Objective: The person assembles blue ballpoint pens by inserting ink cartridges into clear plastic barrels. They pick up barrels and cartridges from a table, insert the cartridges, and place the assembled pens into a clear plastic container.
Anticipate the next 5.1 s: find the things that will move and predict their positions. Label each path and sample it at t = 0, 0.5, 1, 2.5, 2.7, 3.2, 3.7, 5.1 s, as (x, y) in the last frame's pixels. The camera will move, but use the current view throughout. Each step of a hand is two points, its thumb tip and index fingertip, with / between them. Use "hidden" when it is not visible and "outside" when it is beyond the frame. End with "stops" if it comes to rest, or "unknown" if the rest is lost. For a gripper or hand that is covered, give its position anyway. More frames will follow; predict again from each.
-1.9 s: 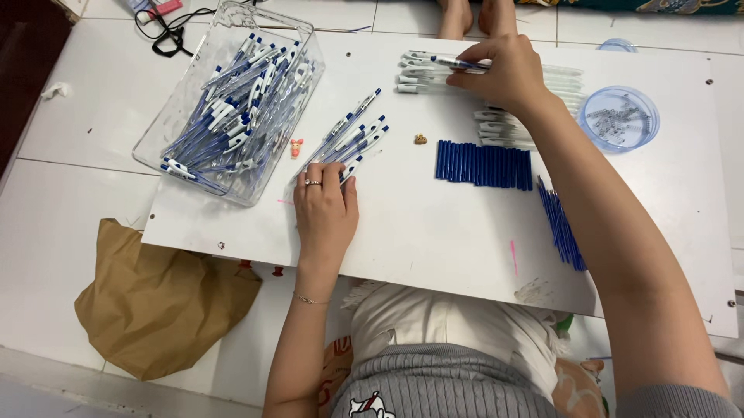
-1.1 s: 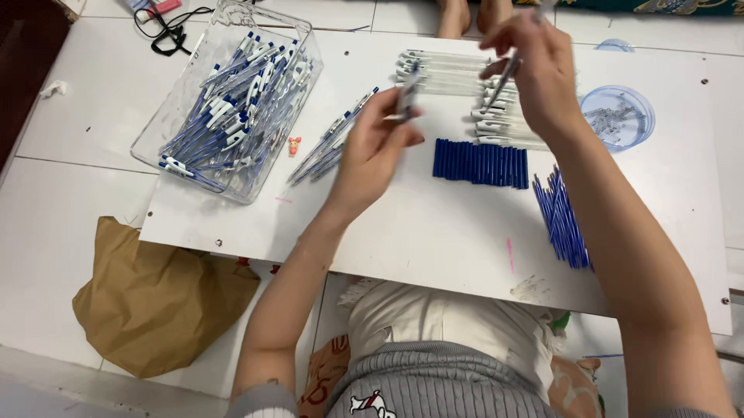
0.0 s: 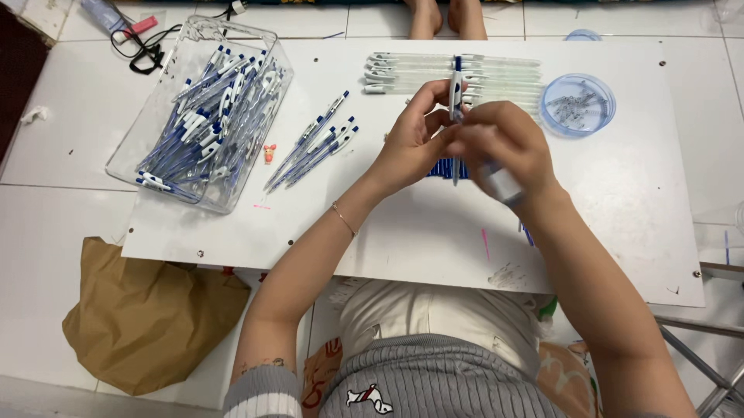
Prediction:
blue and white ballpoint pen: (493, 172) (538, 99) (620, 72) (410, 124) (412, 122) (411, 129) (432, 109) (645, 89)
clear pen barrel with white clip: (457, 118) (462, 147) (451, 148) (369, 65) (368, 68) (358, 61) (373, 57) (606, 73)
blue pen plunger tube: hidden hidden (588, 111) hidden hidden (409, 157) stops
left hand: (463, 124)/(464, 85) (468, 157)/(486, 113) (461, 145)/(479, 88) (363, 75)/(367, 68) (361, 74)/(366, 66) (352, 73)/(355, 67) (371, 77)/(378, 71) (392, 155)/(389, 152)
right hand: (453, 141)/(456, 135) (493, 93)/(491, 101) (596, 72)/(599, 84) (394, 136)/(405, 139) (397, 144)/(401, 134) (398, 156)/(404, 133) (410, 110)/(407, 93) (583, 81)/(591, 101)

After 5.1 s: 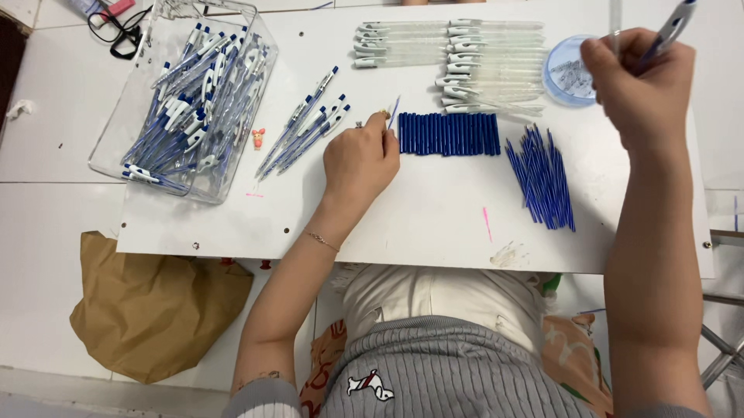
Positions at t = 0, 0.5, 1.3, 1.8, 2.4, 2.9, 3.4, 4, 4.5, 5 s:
blue and white ballpoint pen: (658, 44) (590, 84) (529, 111) (619, 62) (624, 57) (555, 45) (428, 77) (415, 78) (407, 76) (412, 67)
clear pen barrel with white clip: (615, 28) (559, 84) hidden hidden hidden (513, 25) (399, 69) (381, 86) (384, 78) (390, 71)
clear pen barrel with white clip: hidden hidden hidden hidden hidden hidden hidden hidden (304, 116) (320, 115)
blue ink cartridge: (393, 116) (471, 136) (527, 180) (538, 170) (542, 166) (537, 170) hidden hidden hidden hidden
left hand: (384, 133)/(380, 129) (458, 160)/(451, 163) (514, 197)/(513, 200) (557, 179)/(526, 176) (574, 182)/(535, 178) (585, 189)/(517, 184) (323, 131)/(315, 123) (314, 141)/(304, 133) (307, 123)/(297, 123) (327, 119)/(317, 112)
right hand: (589, 39)/(597, 61) (544, 117)/(588, 123) (522, 132)/(554, 142) (593, 80)/(613, 100) (613, 55)/(640, 29) (522, 47)/(523, 44) (405, 75)/(398, 68) (401, 86)/(389, 79) (409, 82)/(394, 77) (412, 74)/(401, 67)

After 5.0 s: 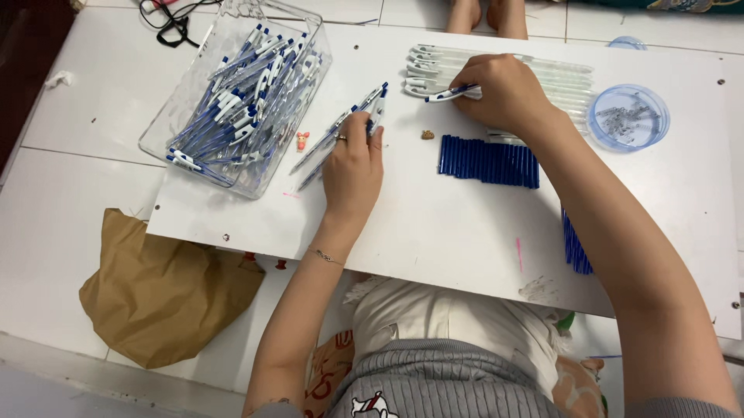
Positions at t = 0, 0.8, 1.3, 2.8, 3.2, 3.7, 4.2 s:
blue and white ballpoint pen: (463, 92) (619, 115) (606, 157) (611, 101) (569, 110) (556, 120) (596, 104)
clear pen barrel with white clip: (444, 93) (461, 96) stops
clear pen barrel with white clip: (372, 125) (514, 101) (519, 102) (516, 124) (502, 120) (490, 125) (479, 125)
blue pen plunger tube: hidden hidden hidden (555, 105) (532, 110) (520, 118) (536, 107)
left hand: (378, 131)/(370, 122) (516, 100)/(539, 76) (524, 111)/(540, 89) (516, 126)/(546, 96) (494, 124)/(529, 112) (509, 125)/(513, 122) (506, 122)/(502, 118)
right hand: (461, 98)/(452, 90) (591, 93)/(567, 95) (592, 113)/(568, 115) (571, 84)/(563, 99) (538, 95)/(541, 109) (527, 101)/(528, 113) (557, 92)/(558, 98)

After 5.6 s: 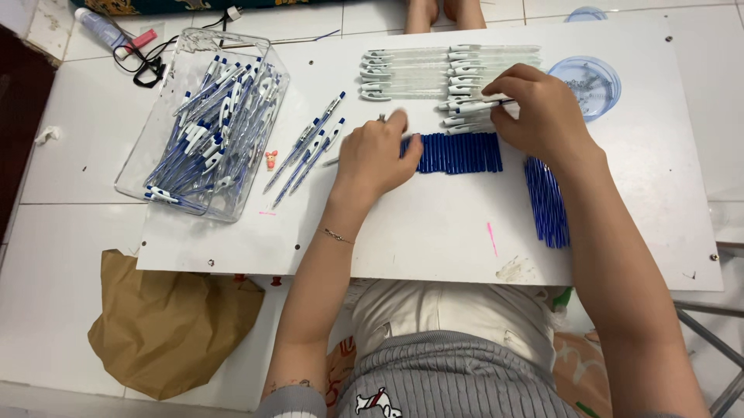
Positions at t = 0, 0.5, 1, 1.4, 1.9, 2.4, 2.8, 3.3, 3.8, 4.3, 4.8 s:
blue and white ballpoint pen: (493, 100) (507, 122) (623, 56) (722, 51) (487, 167) (541, 114) (595, 64) (583, 51) (507, 100) (512, 86) (518, 86)
clear pen barrel with white clip: (358, 153) (413, 99) (520, 85) (616, 66) (613, 96) (611, 122) (610, 140) (551, 111) (443, 108) (396, 108) (402, 107)
blue ink cartridge: hidden hidden (488, 110) (488, 112) (412, 70) (477, 188) (530, 202) (531, 197) hidden hidden hidden
left hand: (413, 138)/(400, 139) (385, 93)/(381, 83) (459, 141)/(476, 139) (458, 141)/(472, 149) (408, 108)/(421, 125) (469, 216)/(460, 227) (543, 218)/(526, 229) (568, 211)/(515, 207) (412, 103)/(417, 103) (368, 114)/(370, 115) (383, 105)/(382, 111)
right hand: (500, 107)/(485, 91) (457, 118)/(452, 98) (579, 26)/(560, 47) outside/(676, 12) (483, 175)/(468, 169) (534, 131)/(543, 124) (593, 74)/(607, 98) (554, 54)/(573, 49) (461, 105)/(474, 100) (486, 83)/(492, 85) (512, 90)/(508, 85)

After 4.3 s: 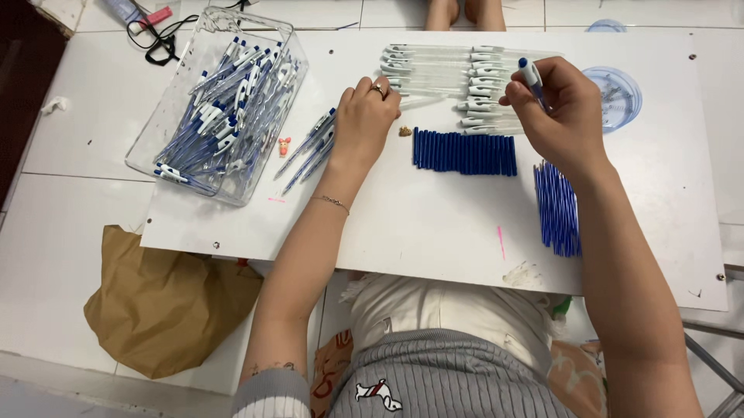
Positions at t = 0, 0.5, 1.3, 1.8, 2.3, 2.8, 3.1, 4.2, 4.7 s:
blue and white ballpoint pen: (537, 88) (540, 89) (583, 77) (595, 71) (596, 63) (603, 92) (538, 134) (547, 104) (659, 54)
clear pen barrel with white clip: (312, 158) (312, 158) (312, 158) (312, 158) (307, 156) (380, 118) (426, 117) (457, 162) (437, 151)
left hand: (386, 106)/(387, 108) (401, 99)/(400, 104) (423, 107)/(444, 106) (435, 116)/(460, 112) (347, 119)/(352, 106) (387, 87)/(379, 81) (434, 126)/(432, 76) (459, 179)/(479, 121) (439, 121)/(436, 100)
right hand: (512, 83)/(517, 85) (535, 93)/(531, 87) (587, 94)/(594, 114) (600, 91)/(581, 110) (592, 65)/(586, 69) (606, 61)/(542, 92) (487, 111)/(483, 113) (483, 103)/(483, 109) (602, 35)/(597, 47)

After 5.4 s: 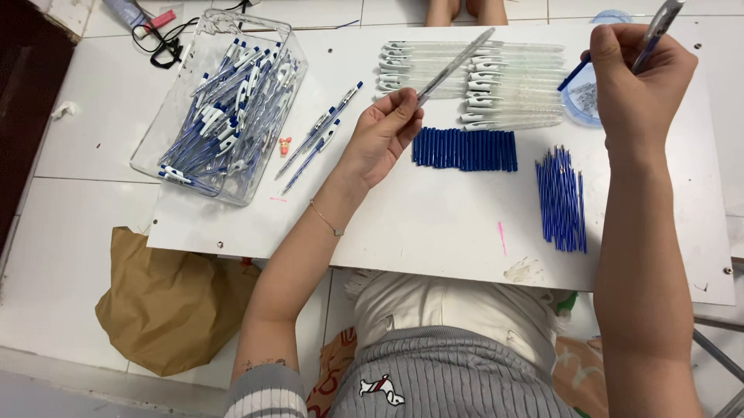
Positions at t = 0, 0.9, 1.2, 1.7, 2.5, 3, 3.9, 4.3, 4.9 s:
blue and white ballpoint pen: (649, 44) (439, 108) (411, 104) (411, 109) (429, 102) (530, 71) (593, 62) (654, 56) (643, 73)
clear pen barrel with white clip: (453, 65) (381, 45) (379, 43) (374, 44) (361, 41) (510, 57) (560, 31) (624, 34) hidden
blue pen plunger tube: (574, 73) (415, 141) (411, 143) (407, 145) stops
blue ink cartridge: hidden hidden hidden hidden hidden (473, 94) (452, 101) (447, 114) (535, 186)
left hand: (412, 98)/(413, 94) (366, 69)/(367, 74) (364, 70)/(366, 77) (360, 70)/(362, 76) (350, 70)/(355, 74) (441, 114)/(462, 108) (432, 108)/(437, 111) (428, 112)/(431, 114) (524, 202)/(538, 197)
right hand: (597, 27)/(595, 38) (424, 120)/(432, 110) (402, 115)/(414, 123) (402, 123)/(415, 124) (416, 106)/(413, 104) (499, 58)/(483, 69) (534, 40)/(547, 69) (602, 54)/(627, 85) (613, 68)/(645, 98)

